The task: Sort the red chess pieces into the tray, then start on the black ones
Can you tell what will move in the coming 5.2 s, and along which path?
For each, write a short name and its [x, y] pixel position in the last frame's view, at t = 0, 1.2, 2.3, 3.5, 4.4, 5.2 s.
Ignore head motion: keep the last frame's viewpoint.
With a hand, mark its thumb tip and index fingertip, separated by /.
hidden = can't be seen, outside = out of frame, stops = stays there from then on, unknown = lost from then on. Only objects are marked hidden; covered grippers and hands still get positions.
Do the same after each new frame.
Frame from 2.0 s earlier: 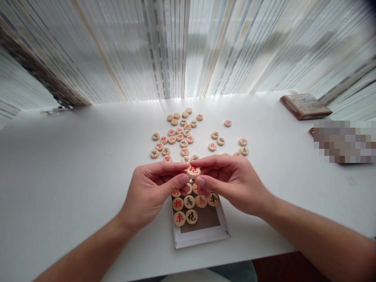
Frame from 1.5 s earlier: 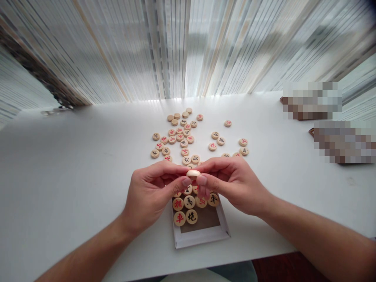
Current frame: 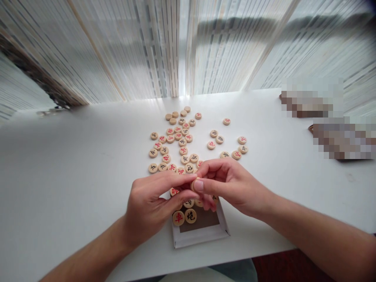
wooden chess piece with red cannon character: [195, 185] [194, 178] [193, 175] [191, 179] [206, 221] [203, 215]
left hand: [199, 193]/[205, 180] [193, 186]/[195, 170] [191, 179]/[193, 170] [190, 176]/[186, 171] [186, 173]/[188, 174] [186, 174]/[188, 173]
right hand: [190, 196]/[197, 191] [192, 198]/[192, 178] [189, 197]/[188, 174] [192, 183]/[191, 180] [210, 224]/[206, 225] [206, 220]/[204, 221]

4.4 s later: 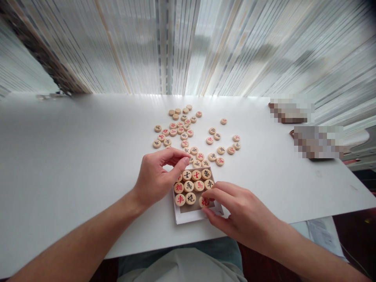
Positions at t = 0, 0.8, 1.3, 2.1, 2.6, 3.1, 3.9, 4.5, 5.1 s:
wooden chess piece with red cannon character: [210, 141] [210, 141] [210, 141] [210, 141] [210, 141] [210, 141] [210, 141] [193, 147] [189, 155]
left hand: [190, 159]/[191, 160] [190, 160]/[191, 160] [189, 160]/[191, 160] [190, 161]/[191, 160] [189, 160]/[191, 161] [168, 138]/[168, 140] [169, 141]/[169, 142] [183, 147]/[186, 148] [193, 157]/[195, 153]
right hand: [207, 204]/[204, 205] [204, 201]/[201, 204] [202, 200]/[199, 203] [206, 196]/[202, 194] [208, 192]/[202, 187] [228, 114]/[224, 123] [209, 142]/[210, 139] [190, 152]/[193, 147] [186, 162]/[187, 152]

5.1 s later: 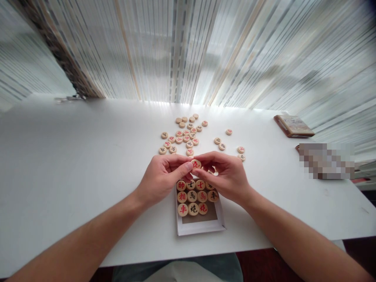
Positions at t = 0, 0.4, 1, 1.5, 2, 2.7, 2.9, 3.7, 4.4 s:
wooden chess piece with red cannon character: [196, 164] [200, 166] [197, 165] [198, 166] [199, 164] [201, 171] [201, 172] [201, 169] [203, 172]
left hand: [200, 167]/[201, 163] [202, 170]/[204, 159] [198, 169]/[202, 164] [198, 171]/[203, 162] [205, 177]/[202, 158] [200, 178]/[206, 167] [201, 180]/[209, 170] [198, 176]/[205, 163] [199, 182]/[209, 168]
right hand: [192, 172]/[193, 161] [192, 178]/[197, 165] [194, 178]/[199, 164] [196, 173]/[198, 162] [199, 170]/[198, 160] [198, 181]/[199, 171] [198, 179]/[201, 171] [198, 181]/[198, 167] [197, 178]/[201, 178]

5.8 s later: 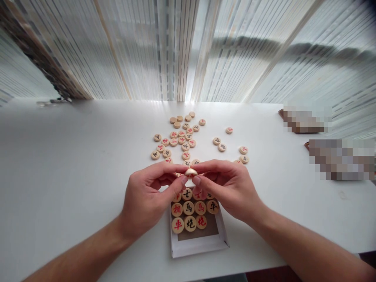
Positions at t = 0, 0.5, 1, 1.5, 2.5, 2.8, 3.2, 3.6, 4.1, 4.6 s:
wooden chess piece with red cannon character: [191, 172] [193, 175] [193, 175] [191, 175] [195, 179] [195, 178] [196, 179] [192, 175] [192, 182] [193, 183]
left hand: [189, 178]/[192, 170] [190, 179]/[191, 171] [197, 186]/[197, 168] [193, 176]/[193, 176] [196, 189]/[201, 173] [193, 187]/[200, 171] [194, 188]/[202, 172] [194, 182]/[195, 171] [190, 183]/[191, 180] [193, 177]/[194, 176]
right hand: [189, 187]/[190, 171] [189, 188]/[188, 168] [191, 189]/[187, 169] [193, 179]/[191, 178] [191, 185]/[191, 184] [191, 185]/[183, 176] [191, 183]/[187, 178] [190, 183]/[185, 178] [187, 192]/[189, 178] [198, 188]/[185, 179]

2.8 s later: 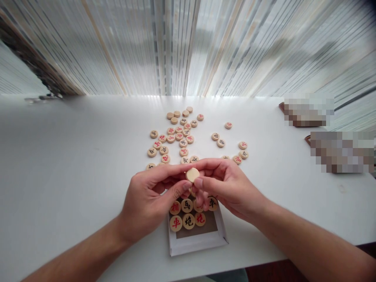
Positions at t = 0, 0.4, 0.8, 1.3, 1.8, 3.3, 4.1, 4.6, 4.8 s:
wooden chess piece with red cannon character: [193, 175] [193, 176] [189, 172] [189, 178] [190, 178] [203, 220] stops
left hand: [191, 184]/[197, 167] [192, 185]/[199, 169] [192, 180]/[192, 168] [187, 181]/[188, 177] [190, 174]/[191, 173] [175, 160]/[177, 162] [176, 162]/[180, 163] stops
right hand: [188, 182]/[180, 173] [188, 181]/[184, 175] [187, 180]/[182, 176] [184, 190]/[186, 175] [196, 185]/[182, 176] [209, 235]/[203, 228] [207, 232]/[207, 233] [199, 233]/[198, 229] [198, 232]/[196, 229]

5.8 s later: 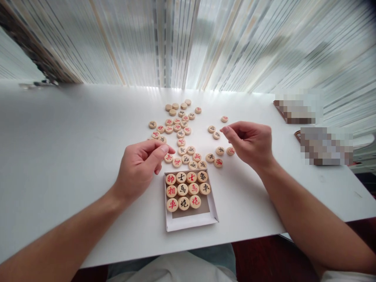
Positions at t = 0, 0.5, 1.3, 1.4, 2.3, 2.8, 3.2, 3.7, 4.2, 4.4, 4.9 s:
left hand: [167, 146]/[172, 154] [165, 145]/[169, 154] [166, 146]/[172, 154] [166, 146]/[171, 154] [168, 147]/[172, 155] [169, 147]/[170, 149] [170, 152]/[172, 152] [170, 151]/[172, 151] [168, 148]/[168, 149] stops
right hand: [221, 130]/[223, 139] [218, 132]/[219, 141] [215, 137]/[218, 147] [215, 137]/[218, 147] [221, 128]/[220, 140] [220, 132]/[218, 136] [220, 134]/[216, 136] [219, 134]/[216, 136] [229, 125]/[225, 128] [224, 129]/[221, 130] [220, 130]/[217, 138]

